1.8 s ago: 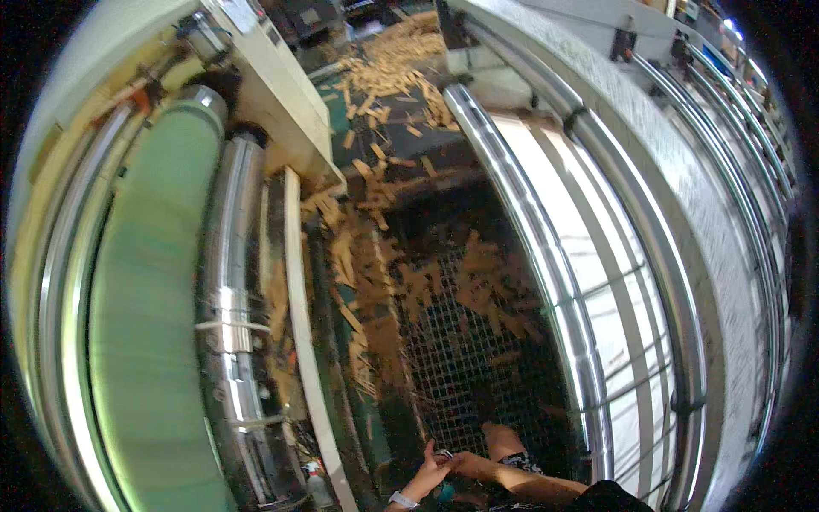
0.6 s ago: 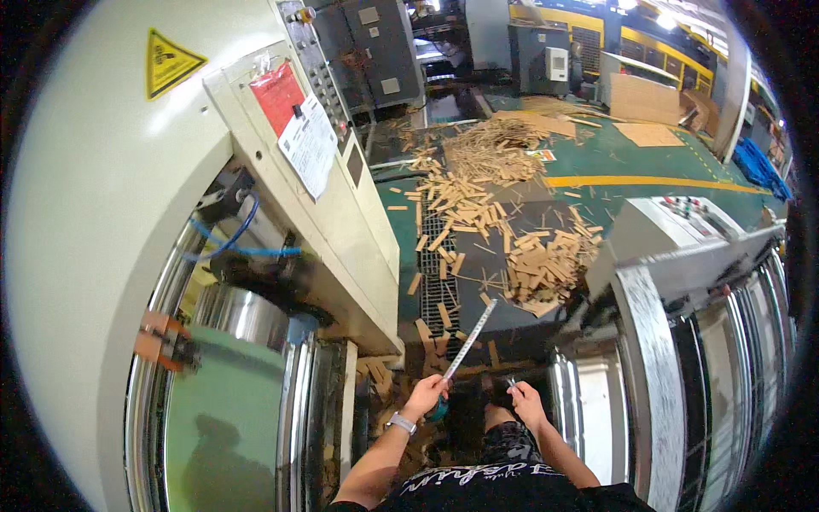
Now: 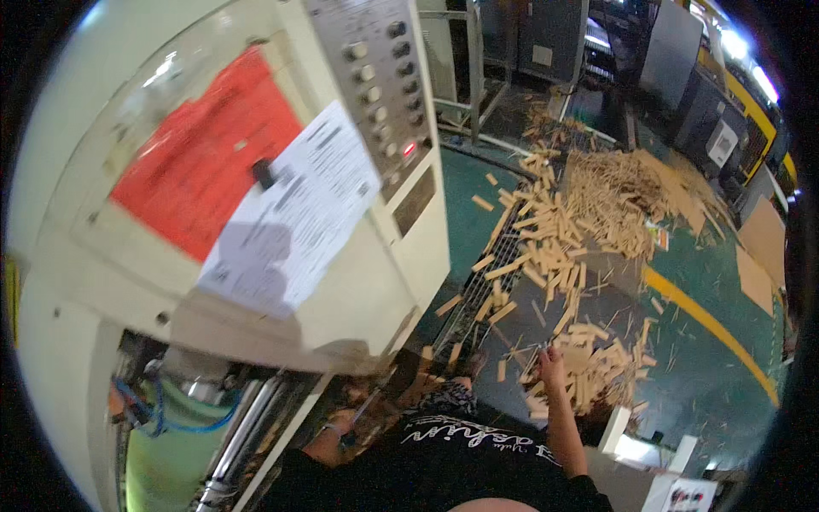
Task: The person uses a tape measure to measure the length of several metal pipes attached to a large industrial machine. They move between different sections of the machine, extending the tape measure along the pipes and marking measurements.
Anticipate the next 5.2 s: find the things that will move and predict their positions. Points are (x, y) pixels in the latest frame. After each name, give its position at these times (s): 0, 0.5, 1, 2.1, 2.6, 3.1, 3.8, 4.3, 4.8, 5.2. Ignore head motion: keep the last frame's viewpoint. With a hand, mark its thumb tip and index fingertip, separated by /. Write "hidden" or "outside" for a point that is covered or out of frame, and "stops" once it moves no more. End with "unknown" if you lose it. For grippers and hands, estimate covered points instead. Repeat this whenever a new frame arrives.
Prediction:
green tape measure: (346, 435) (503, 240) hidden (383, 156) (317, 191) (265, 264) (221, 368) (183, 421) (185, 477) (165, 463)
metal T-handle hex key: (543, 353) hidden hidden (418, 95) (302, 154) (237, 222) (177, 315) (161, 351) (162, 374) (160, 374)
left hand: (357, 419)/(351, 425) (511, 240)/(502, 243) (473, 207)/(468, 213) (368, 155)/(373, 157) (305, 197)/(309, 198) (256, 265)/(261, 268) (213, 370)/(218, 372) (177, 419)/(180, 419) (185, 471)/(187, 472) (153, 466)/(155, 467)
right hand: (543, 349)/(542, 358) (620, 295)/(617, 301) (596, 187)/(597, 190) (404, 99)/(405, 100) (301, 154)/(304, 156) (239, 219)/(240, 221) (175, 313)/(178, 313) (157, 354)/(158, 354) (158, 364)/(157, 365) (155, 364)/(156, 364)

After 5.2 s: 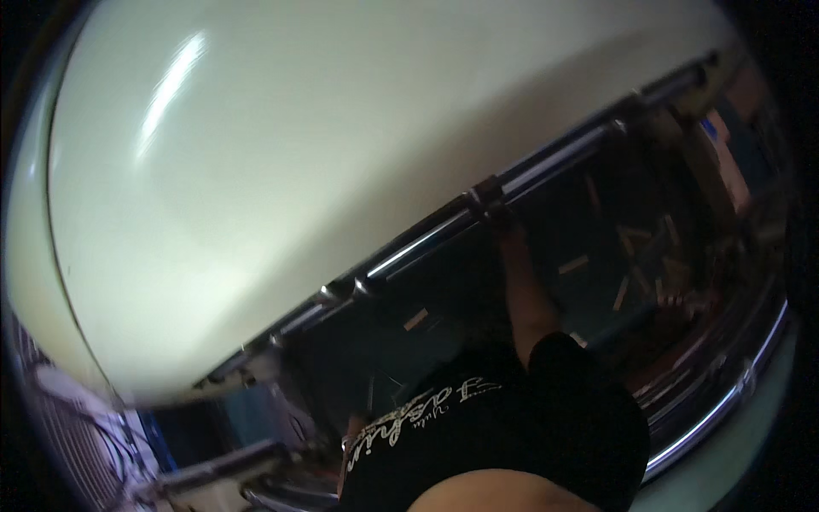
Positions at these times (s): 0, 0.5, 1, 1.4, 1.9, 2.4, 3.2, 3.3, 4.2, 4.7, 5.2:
green tape measure: (420, 418) (360, 382) (367, 403) (378, 393) (391, 405) (384, 416) (369, 389) (371, 380) (397, 312) (360, 321) (364, 314)
metal T-handle hex key: (509, 240) (508, 240) (507, 240) (499, 248) (488, 258) (477, 270) (459, 275) (457, 282) (475, 237) (483, 229) (487, 232)
left hand: (369, 416)/(370, 416) (366, 369)/(365, 366) (372, 384)/(373, 382) (381, 379)/(382, 374) (393, 380)/(394, 384) (386, 396)/(389, 401) (371, 358)/(373, 363) (374, 355)/(376, 360) (404, 293)/(402, 296) (364, 299)/(365, 295) (365, 293)/(366, 289)
right hand: (500, 214)/(495, 212) (502, 216)/(495, 216) (493, 221)/(492, 225) (491, 213)/(489, 210) (446, 271)/(448, 267) (474, 230)/(477, 232) (460, 238)/(459, 240) (458, 242)/(455, 243) (463, 233)/(467, 233) (466, 225)/(470, 225) (468, 222)/(477, 223)

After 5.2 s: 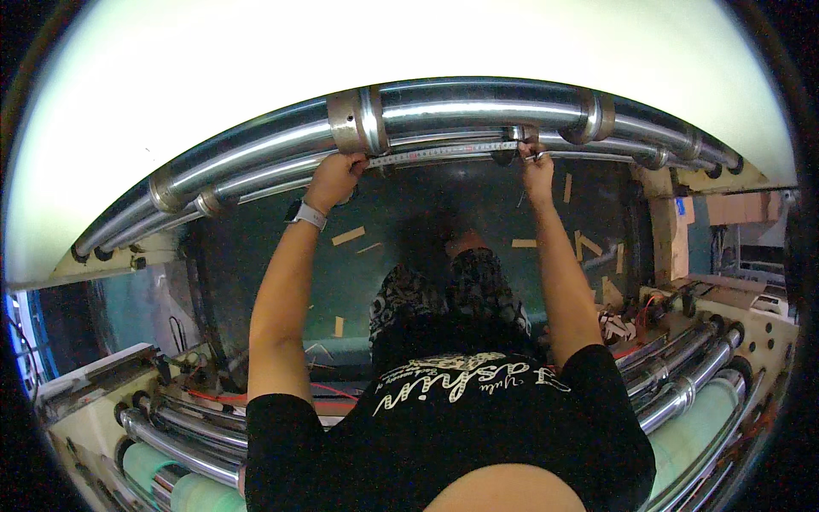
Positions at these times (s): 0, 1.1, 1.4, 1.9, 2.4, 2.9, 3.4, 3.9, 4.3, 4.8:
green tape measure: (348, 192) (349, 190) (352, 191) (312, 307) hidden hidden hidden hidden hidden hidden
metal T-handle hex key: (532, 164) (491, 195) (521, 193) (441, 305) (408, 317) (410, 316) (434, 321) (489, 309) (453, 311) (409, 313)
left hand: (365, 164)/(365, 161) (361, 169)/(361, 166) (374, 168)/(370, 168) (327, 283)/(327, 280) (333, 380)/(341, 378) (325, 389)/(329, 386) (334, 385)/(335, 380) (353, 356)/(350, 344) (387, 339)/(387, 333) (337, 373)/(337, 369)
right hand: (520, 144)/(524, 150) (506, 155)/(499, 164) (524, 160)/(525, 166) (433, 329)/(435, 319) (411, 340)/(411, 333) (415, 340)/(411, 334) (442, 343)/(441, 343) (491, 322)/(476, 328) (521, 319)/(507, 321) (418, 334)/(412, 328)

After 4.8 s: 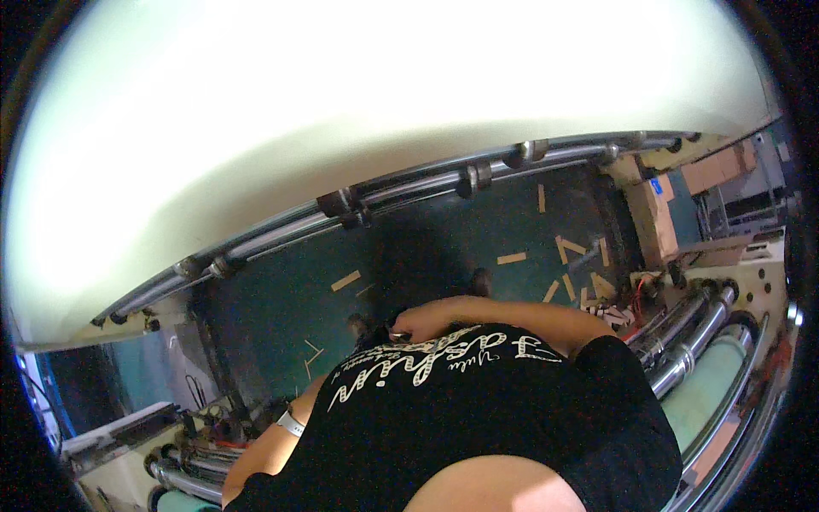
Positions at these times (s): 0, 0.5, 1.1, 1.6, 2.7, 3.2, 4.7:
metal T-handle hex key: (399, 335) (434, 317) (446, 245) (432, 250) (494, 189) (490, 196) (494, 187)
left hand: (350, 395)/(350, 392) (375, 372)/(375, 369) (402, 286)/(387, 260) (424, 273)/(417, 229) (348, 217)/(346, 213) stops
right hand: (409, 351)/(404, 347) (444, 325)/(438, 328) (430, 256)/(428, 254) (420, 261)/(418, 251) (480, 176)/(484, 179) stops

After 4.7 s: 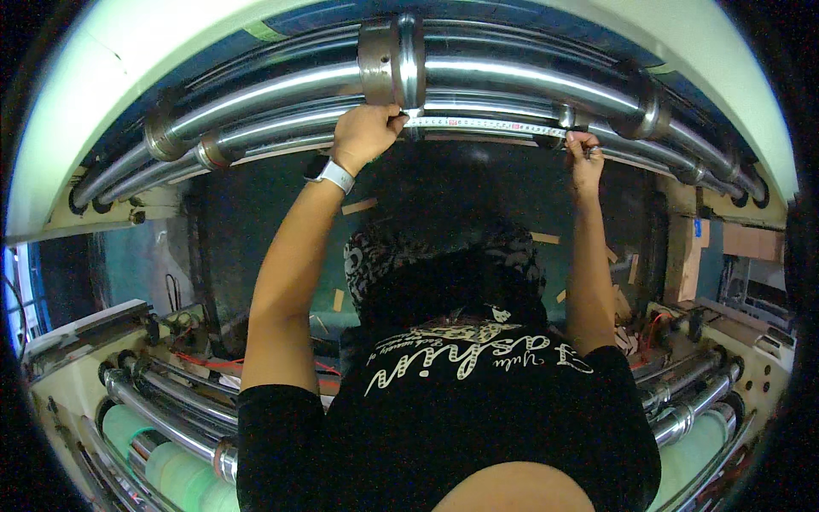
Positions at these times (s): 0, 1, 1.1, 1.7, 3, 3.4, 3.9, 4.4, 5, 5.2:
metal T-handle hex key: (582, 152) (573, 163) (576, 165) (574, 164) (524, 177) (523, 176) (575, 155) (569, 160) (553, 184) (536, 186)
right hand: (569, 136)/(571, 139) (569, 135)/(571, 139) (570, 134)/(571, 139) (571, 133)/(573, 137) (561, 139)/(544, 141) (561, 138)/(544, 139) (568, 132)/(570, 139) (572, 130)/(572, 136) (571, 144)/(567, 152) (569, 143)/(550, 145)

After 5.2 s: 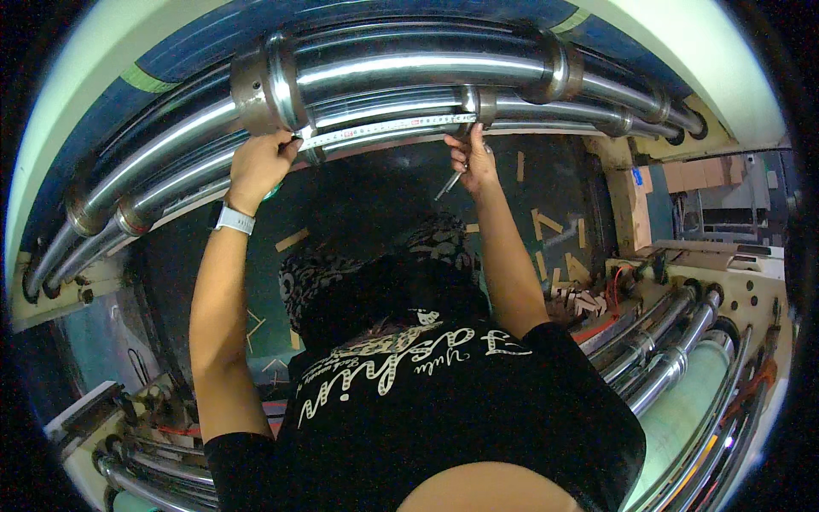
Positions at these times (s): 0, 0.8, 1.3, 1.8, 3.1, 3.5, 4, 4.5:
metal T-handle hex key: (454, 178) (451, 174) (484, 138) (477, 147) stops
right hand: (480, 125)/(462, 133) (476, 123)/(458, 133) (473, 118)/(478, 121) (481, 114)/(484, 119) (485, 111)/(489, 117) (486, 110)/(490, 115) (487, 110)/(491, 116) (481, 115)/(487, 122)

